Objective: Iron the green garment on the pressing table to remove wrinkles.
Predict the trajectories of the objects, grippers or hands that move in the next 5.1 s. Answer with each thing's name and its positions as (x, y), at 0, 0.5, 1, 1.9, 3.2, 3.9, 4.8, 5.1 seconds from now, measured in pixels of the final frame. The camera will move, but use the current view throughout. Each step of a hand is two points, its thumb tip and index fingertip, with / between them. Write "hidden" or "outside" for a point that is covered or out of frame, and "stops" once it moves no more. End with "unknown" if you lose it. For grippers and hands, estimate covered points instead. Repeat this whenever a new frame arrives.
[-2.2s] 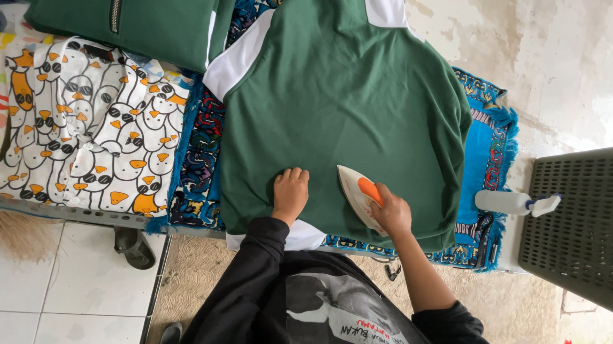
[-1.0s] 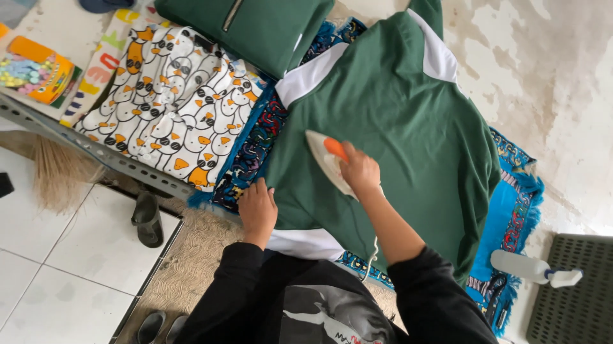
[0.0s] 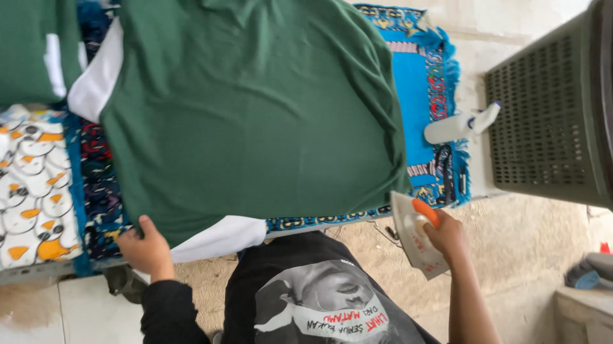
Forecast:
white iron with orange handle: (420, 232) (480, 189) (467, 187) stops
green sweatshirt with white panels: (249, 110) (254, 117) (246, 113) (262, 129) (247, 109) (249, 99) (250, 106) (250, 109)
left hand: (141, 219)/(133, 234) (154, 249)/(147, 255) (141, 252)/(149, 267) (144, 298)/(160, 300) (153, 133)/(109, 120) (113, 122)/(99, 106) (82, 197)/(79, 192) (133, 190)/(120, 198)
right hand: (425, 226)/(430, 218) (475, 192)/(494, 191) (438, 202)/(461, 213) (411, 194)/(408, 194) (388, 129)/(408, 113) (385, 150)/(404, 141) (401, 165)/(413, 149) (367, 196)/(383, 157)

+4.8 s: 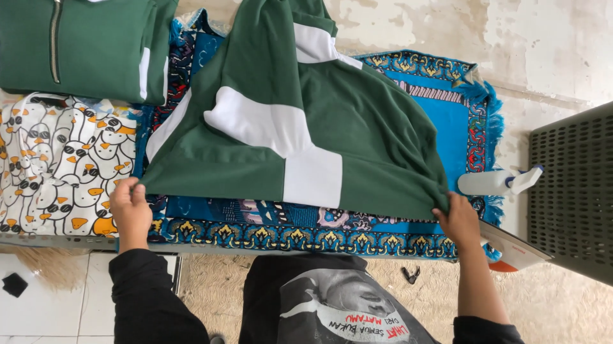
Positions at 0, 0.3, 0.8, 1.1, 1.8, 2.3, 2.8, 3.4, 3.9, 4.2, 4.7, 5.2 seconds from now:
white iron with orange handle: (508, 248) (508, 248) (508, 248) (508, 248) (508, 248) (508, 248) (508, 248) (508, 248) (508, 248) (503, 245) (436, 264) (343, 208)
green sweatshirt with white panels: (297, 129) (296, 131) (301, 134) (298, 138) (293, 145) (288, 145) (290, 145) (301, 151) stops
left hand: (139, 185)/(138, 181) (181, 187)/(167, 191) (167, 191)/(147, 203) (183, 187)/(176, 201) (173, 201)/(147, 209) (318, 225)/(324, 206) (319, 224)/(325, 205) (237, 213)/(226, 196) (179, 217)/(158, 224) (161, 208)/(155, 211) (187, 205)/(165, 208) (317, 227)/(316, 199)
right hand: (433, 209)/(448, 195) (393, 234)/(416, 199) (420, 233)/(412, 210) (421, 228)/(423, 200) (423, 246)/(418, 218) (426, 200)/(436, 193) (440, 188)/(453, 190) (393, 220)/(398, 200) (449, 250)/(473, 255) (489, 246)/(507, 251) (446, 270)/(443, 272) (348, 203)/(356, 203)

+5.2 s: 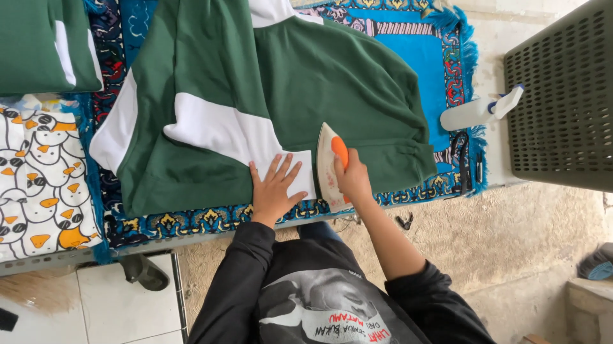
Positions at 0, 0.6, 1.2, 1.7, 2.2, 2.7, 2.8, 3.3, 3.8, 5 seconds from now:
white iron with orange handle: (331, 166) (338, 164) (383, 178) (406, 175) (322, 177) (402, 166) (392, 169) (294, 199) (210, 193) (259, 192)
left hand: (307, 191)/(302, 163) (306, 191)/(298, 161) (306, 190)/(299, 161) (304, 185)/(302, 161) (291, 188)/(289, 165) (283, 198)/(282, 173) (283, 197)/(282, 173) (161, 201)/(126, 202) (140, 201)/(125, 206) (144, 210)/(135, 203)
right hand: (336, 160)/(344, 159) (341, 158)/(351, 158) (390, 167)/(392, 167) (405, 166)/(411, 173) (320, 173)/(331, 174) (412, 151)/(411, 159) (401, 154)/(399, 161) (299, 210)/(299, 196) (225, 202)/(213, 182) (266, 203)/(263, 185)

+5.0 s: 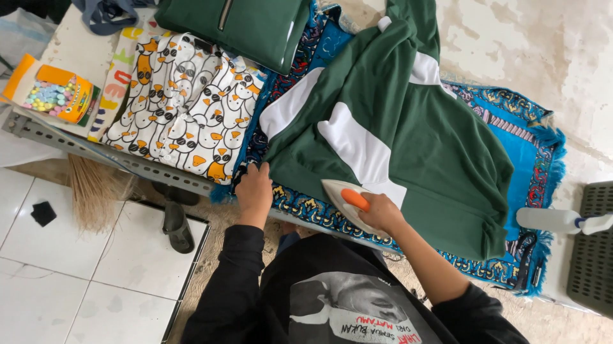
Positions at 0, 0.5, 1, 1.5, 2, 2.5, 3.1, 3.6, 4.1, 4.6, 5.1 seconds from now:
white iron with orange handle: (353, 204) (353, 201) (302, 192) (425, 228) (402, 215) (484, 251) (502, 289) (568, 269) (563, 267) (554, 264) (554, 264)
green sweatshirt with white panels: (388, 148) (388, 148) (388, 148) (388, 148) (388, 148) (388, 148) (388, 148) (391, 155) (383, 147) (389, 143) (384, 136)
left hand: (269, 176)/(263, 167) (272, 171)/(264, 171) (260, 172)/(253, 170) (261, 172)/(247, 169) (258, 172)/(247, 169) (249, 170)/(239, 165) (281, 168)/(270, 176) (277, 171)/(272, 163) (260, 166)/(262, 169) (316, 167)/(302, 149) (305, 170)/(295, 151)
right hand: (360, 215)/(359, 199) (362, 214)/(357, 198) (315, 206)/(312, 193) (423, 230)/(427, 226) (405, 217)/(408, 213) (487, 249)/(489, 249) (509, 297)/(505, 293) (561, 270)/(581, 281) (535, 264)/(564, 285) (449, 130)/(444, 126) (412, 46)/(407, 42)

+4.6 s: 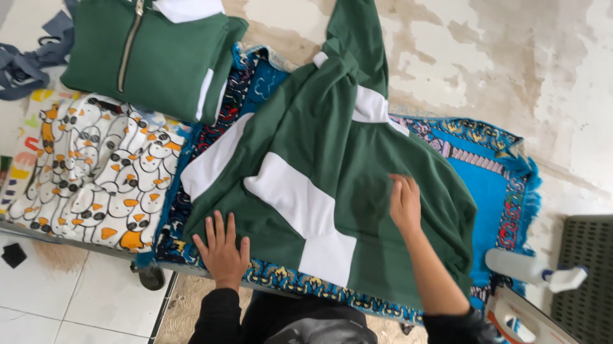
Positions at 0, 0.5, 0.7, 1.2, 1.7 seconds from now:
left hand: (246, 235)/(232, 215) (239, 235)/(228, 214) (240, 235)/(228, 214) (243, 238)/(222, 227) (242, 242)/(213, 228)
right hand: (397, 183)/(393, 177) (355, 91)/(348, 87) (399, 122)/(389, 113) (438, 244)/(428, 228) (433, 283)/(422, 262)

